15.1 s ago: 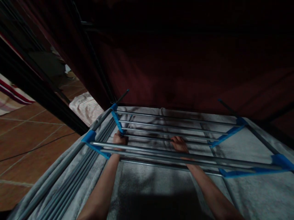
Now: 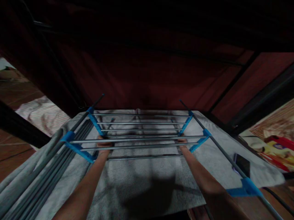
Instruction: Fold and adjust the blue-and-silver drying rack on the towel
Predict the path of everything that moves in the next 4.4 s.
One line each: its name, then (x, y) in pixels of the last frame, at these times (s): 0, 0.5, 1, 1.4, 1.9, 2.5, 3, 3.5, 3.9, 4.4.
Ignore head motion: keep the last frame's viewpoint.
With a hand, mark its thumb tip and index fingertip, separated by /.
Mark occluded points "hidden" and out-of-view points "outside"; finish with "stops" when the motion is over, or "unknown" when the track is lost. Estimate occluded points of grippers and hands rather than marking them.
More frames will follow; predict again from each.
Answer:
blue-and-silver drying rack: (142, 140) (138, 138) (140, 135) (139, 135) (139, 134) (139, 134) (138, 135) (139, 138) (138, 138) (138, 136)

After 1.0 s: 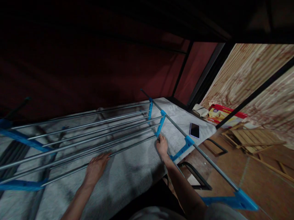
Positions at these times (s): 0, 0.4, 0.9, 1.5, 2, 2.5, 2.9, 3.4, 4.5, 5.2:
left hand: (108, 158)/(110, 154) (109, 158)/(111, 154) (109, 158)/(111, 154) (108, 158)/(111, 154) (111, 158)/(111, 155) (110, 147)/(116, 144) (108, 148)/(116, 142) (104, 146)/(109, 141) (114, 156)/(116, 154) (114, 155)/(116, 153)

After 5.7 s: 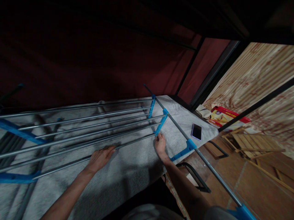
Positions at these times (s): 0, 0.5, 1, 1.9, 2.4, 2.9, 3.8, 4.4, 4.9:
blue-and-silver drying rack: (103, 131) (104, 131) (108, 133) (109, 132) (110, 132) (114, 132) (111, 137) (111, 132) (112, 130)
left hand: (114, 150)/(116, 148) (114, 150)/(116, 148) (104, 156)/(101, 155) (98, 157)/(94, 159) (99, 157)/(95, 160) (74, 180)/(76, 174) outside outside outside
right hand: (158, 139)/(155, 134) (157, 140)/(155, 135) (158, 140)/(157, 137) (157, 139)/(156, 138) (157, 139)/(156, 137) (157, 140)/(158, 134) (56, 174)/(39, 172) (42, 180)/(37, 176) (39, 182)/(46, 180)

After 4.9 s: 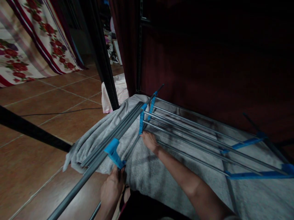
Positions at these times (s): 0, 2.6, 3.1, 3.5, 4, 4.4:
left hand: (121, 170)/(119, 166) (123, 171)/(122, 167) (125, 169)/(124, 166) (126, 167)/(124, 167) (126, 165)/(124, 163) (125, 165)/(122, 160)

